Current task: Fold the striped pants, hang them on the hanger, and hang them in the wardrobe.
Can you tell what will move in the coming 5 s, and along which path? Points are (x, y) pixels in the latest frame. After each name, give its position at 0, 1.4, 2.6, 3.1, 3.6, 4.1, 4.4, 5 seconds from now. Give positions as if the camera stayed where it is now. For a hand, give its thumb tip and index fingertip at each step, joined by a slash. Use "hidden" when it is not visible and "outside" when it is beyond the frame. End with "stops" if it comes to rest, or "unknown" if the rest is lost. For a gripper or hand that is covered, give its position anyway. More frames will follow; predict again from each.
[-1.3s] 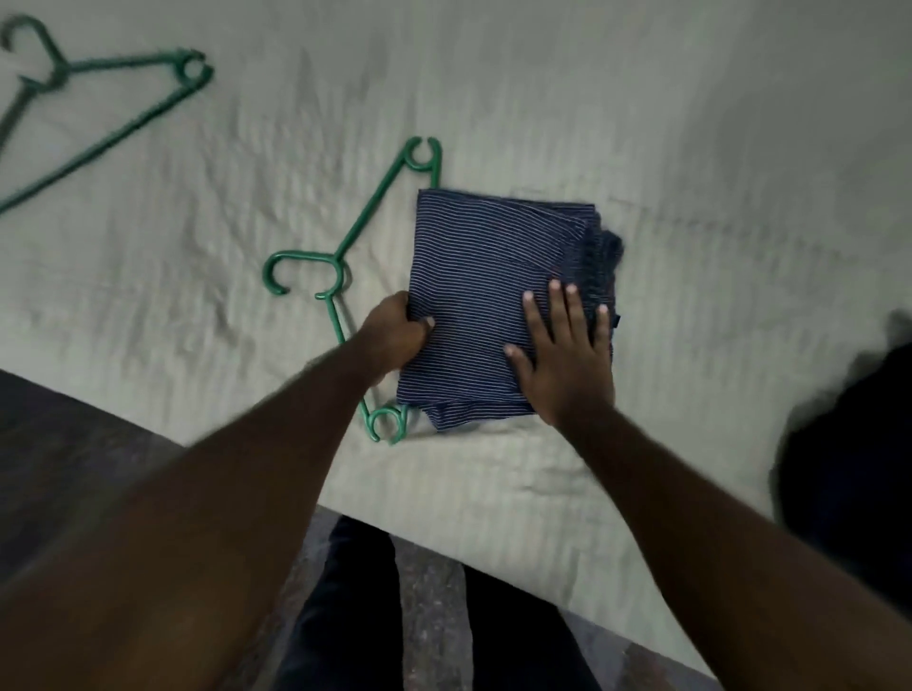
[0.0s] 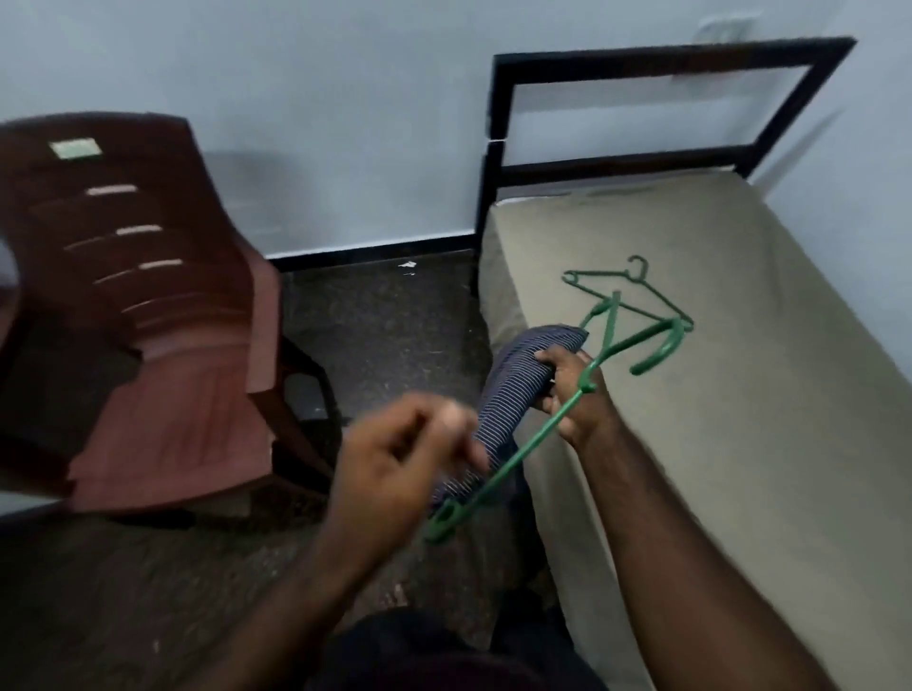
striped navy pants: (510, 399) (190, 476) outside outside hidden hidden hidden hidden
green plastic hanger: (587, 378) (36, 302) hidden hidden hidden hidden hidden hidden
left hand: (467, 406)/(483, 424) (29, 517)/(40, 506) unknown
right hand: (531, 353)/(537, 349) (152, 333)/(176, 310) outside outside unknown

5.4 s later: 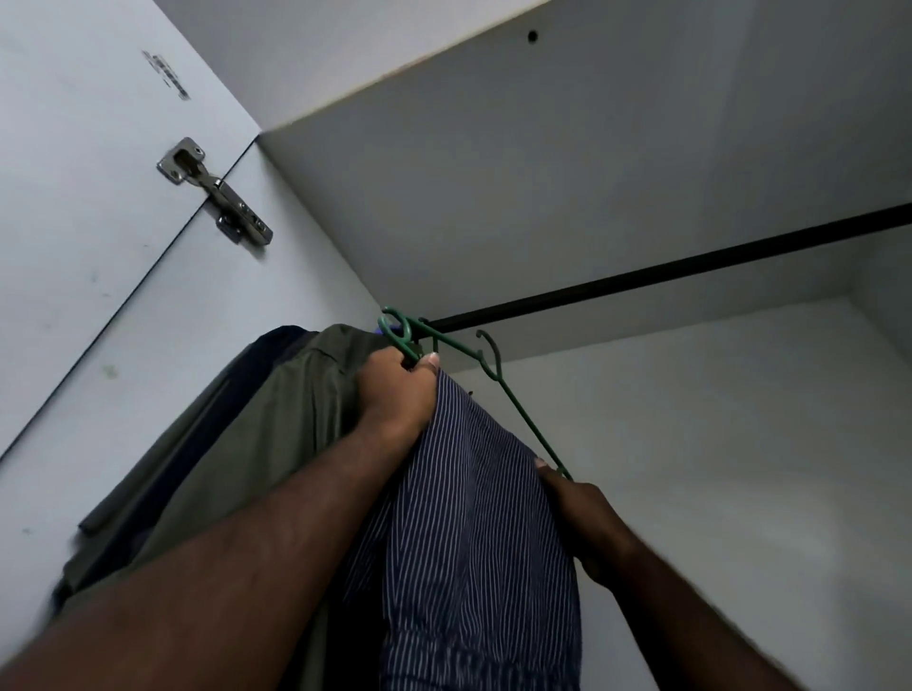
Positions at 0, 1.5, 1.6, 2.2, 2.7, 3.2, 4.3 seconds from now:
striped navy pants: (477, 549) (441, 501) (440, 512) (440, 505) (447, 503) (431, 495) (440, 487)
green plastic hanger: (492, 373) (440, 393) (442, 386) (445, 391) (456, 399) (472, 390) (504, 393)
left hand: (431, 350)/(427, 364) (427, 543)/(395, 522) (410, 601)/(401, 578) (392, 575)/(383, 628) (468, 662)/(463, 625) (383, 586)/(339, 547) (547, 608)/(551, 529)
right hand: (527, 459)/(532, 487) outside/(468, 583) outside/(464, 595) (459, 620)/(477, 552) (426, 607)/(432, 537) (528, 576)/(503, 567) (547, 616)/(519, 596)

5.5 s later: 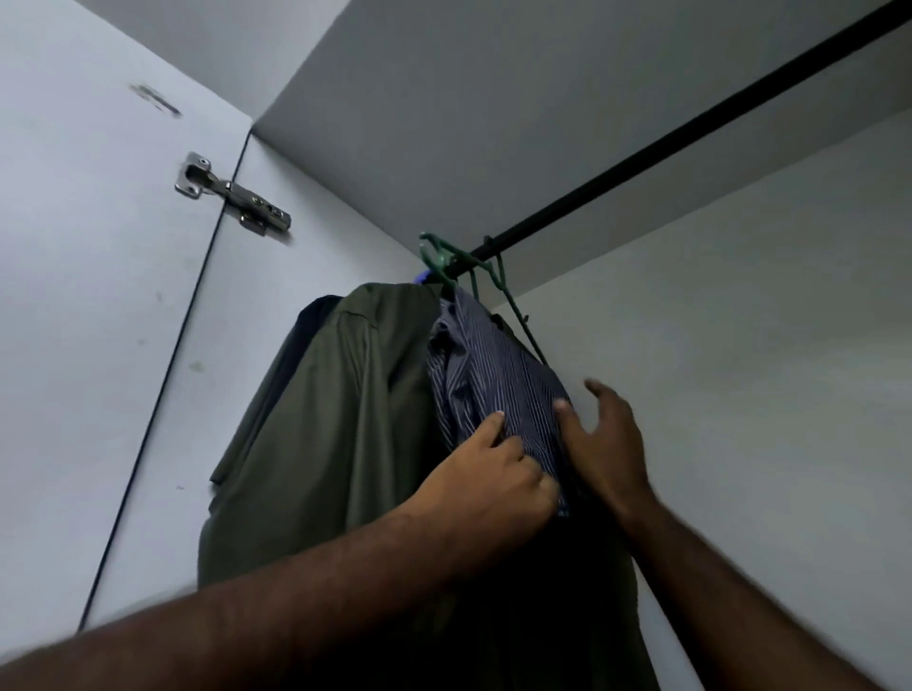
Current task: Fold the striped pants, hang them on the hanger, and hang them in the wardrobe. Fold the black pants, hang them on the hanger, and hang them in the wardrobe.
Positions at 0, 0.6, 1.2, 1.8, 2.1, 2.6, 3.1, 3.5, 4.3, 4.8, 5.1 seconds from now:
striped navy pants: (496, 385) (454, 388) (449, 411) (475, 431) (474, 426) hidden hidden hidden hidden hidden hidden
green plastic hanger: (492, 278) (452, 284) (436, 300) (454, 306) (454, 306) hidden hidden hidden hidden hidden hidden
left hand: (503, 498)/(502, 493) (489, 489)/(482, 489) (465, 514)/(468, 504) (526, 651)/(518, 614) outside unknown
right hand: (558, 400)/(584, 379) (426, 266)/(464, 269) (412, 302)/(437, 294) (489, 548)/(491, 494) outside unknown

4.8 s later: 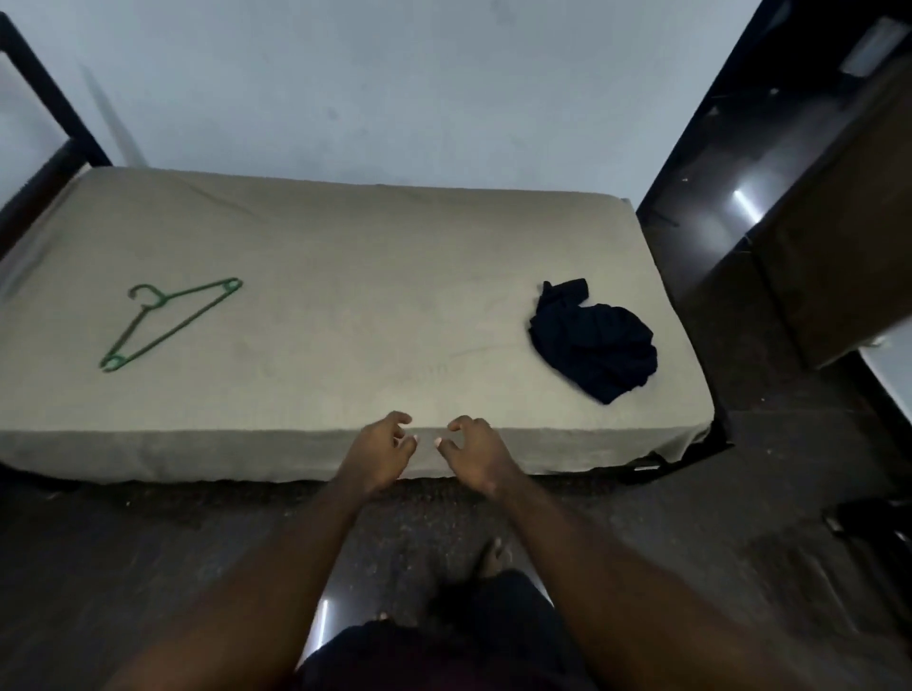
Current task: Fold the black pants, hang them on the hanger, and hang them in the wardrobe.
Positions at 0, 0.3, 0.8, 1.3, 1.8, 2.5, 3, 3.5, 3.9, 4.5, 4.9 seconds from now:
black pants: (594, 345) (594, 345) (594, 345) (593, 338) (535, 309) (405, 310) (339, 293) (329, 285) (340, 336) (321, 303) (317, 318)
left hand: (416, 436)/(410, 423) (459, 358)/(448, 350) (509, 348)/(496, 347) (513, 330)/(504, 334) (480, 299)/(490, 297) (288, 313)/(232, 281) (273, 220)/(294, 211) (321, 177)/(323, 197) (298, 262)/(304, 261) (279, 195)/(274, 181) (266, 198)/(261, 175)
right hand: (438, 441)/(449, 430) (501, 365)/(509, 365) (547, 347)/(546, 350) (595, 344)/(592, 349) (499, 295)/(494, 298) (355, 276)/(352, 271) (362, 234)/(355, 209) (344, 211)/(325, 264) (311, 234)/(305, 227) (334, 254)/(341, 224) (339, 286)/(332, 272)

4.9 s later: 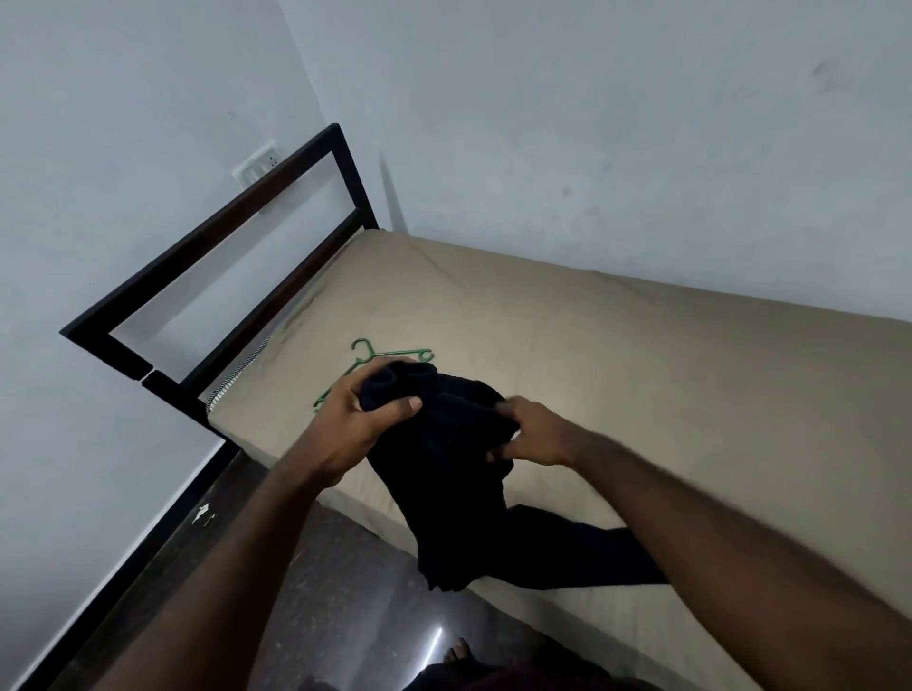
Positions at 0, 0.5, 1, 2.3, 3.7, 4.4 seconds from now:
black pants: (456, 492) (479, 417) (490, 430) outside (460, 329) (456, 375)
left hand: (417, 400)/(422, 368) (350, 440)/(366, 429) (357, 369)/(343, 376) outside (393, 196)/(413, 165) (404, 227)/(400, 208)
right hand: (490, 463)/(490, 435) (539, 278)/(519, 280) (566, 272)/(604, 259) outside (477, 181)/(433, 121) (441, 219)/(402, 177)

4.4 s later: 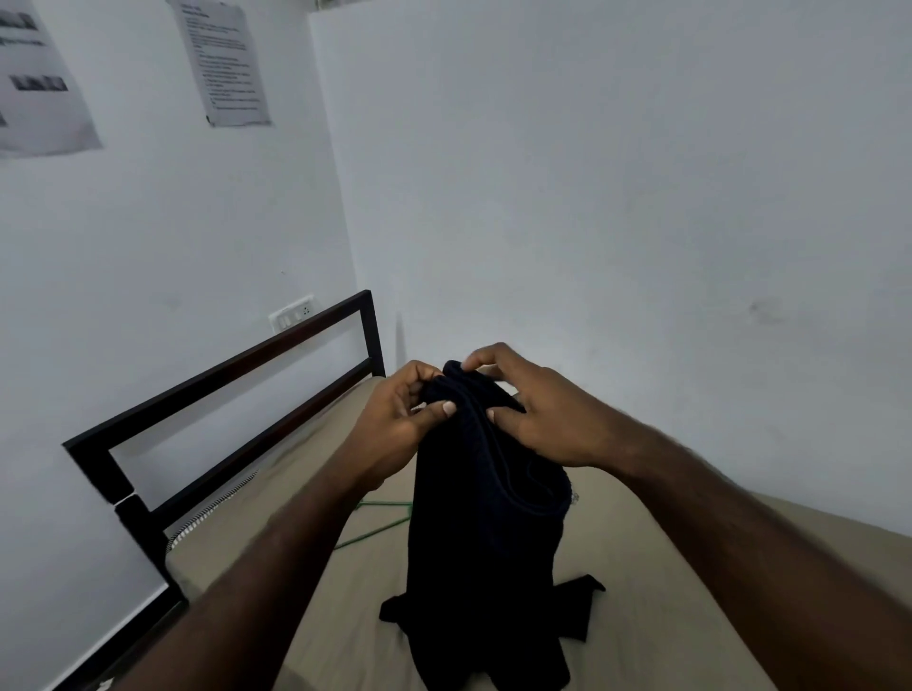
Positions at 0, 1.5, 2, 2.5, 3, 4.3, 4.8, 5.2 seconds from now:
black pants: (484, 541) (493, 221) (666, 260) (833, 242) (511, 578) (519, 605) (552, 614) (576, 615)
left hand: (450, 404)/(450, 391) outside (817, 2)/outside (818, 51)/(769, 54) (431, 573)/(430, 570) (421, 579)/(421, 557) (498, 565)/(492, 562) (510, 554)/(510, 542)
right hand: (486, 406)/(461, 373) outside (829, 90)/(822, 62) (769, 41)/(749, 22) (453, 518)/(441, 512) (488, 636)/(491, 632) (523, 671)/(524, 690) (539, 678)/(540, 690)

